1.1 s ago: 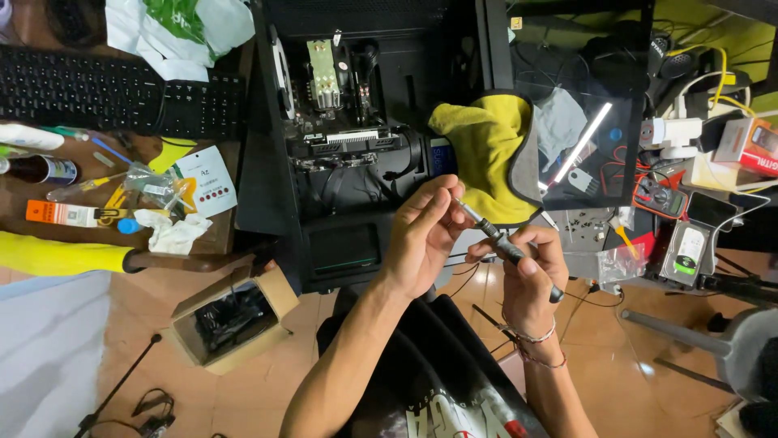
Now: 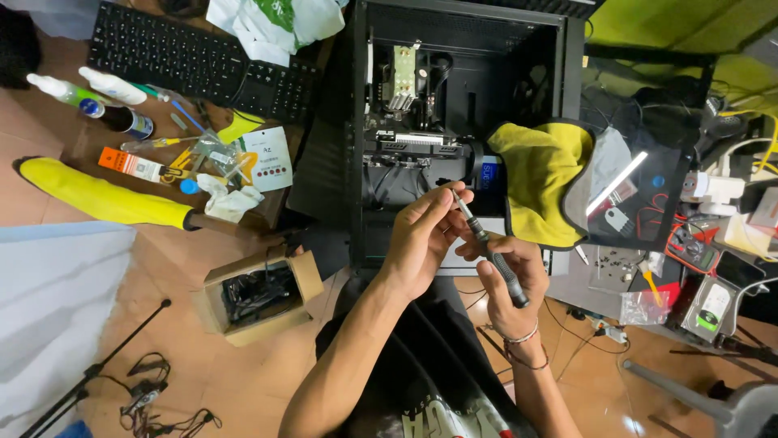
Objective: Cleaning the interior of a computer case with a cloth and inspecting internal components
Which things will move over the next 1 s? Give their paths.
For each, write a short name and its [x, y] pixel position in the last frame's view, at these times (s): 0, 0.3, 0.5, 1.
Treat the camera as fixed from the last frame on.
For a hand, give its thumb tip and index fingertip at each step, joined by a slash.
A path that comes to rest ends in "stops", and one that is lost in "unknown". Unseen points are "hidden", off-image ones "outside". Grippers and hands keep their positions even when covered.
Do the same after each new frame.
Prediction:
dark-handled precision screwdriver: [491, 251] [465, 219] [462, 192] [434, 158]
left hand: [449, 195]/[461, 185] [424, 168]/[436, 163] [418, 147]/[429, 143] [414, 141]/[420, 139]
right hand: [480, 263]/[489, 249] [456, 242]/[457, 224] [450, 229]/[452, 187] [420, 182]/[421, 147]

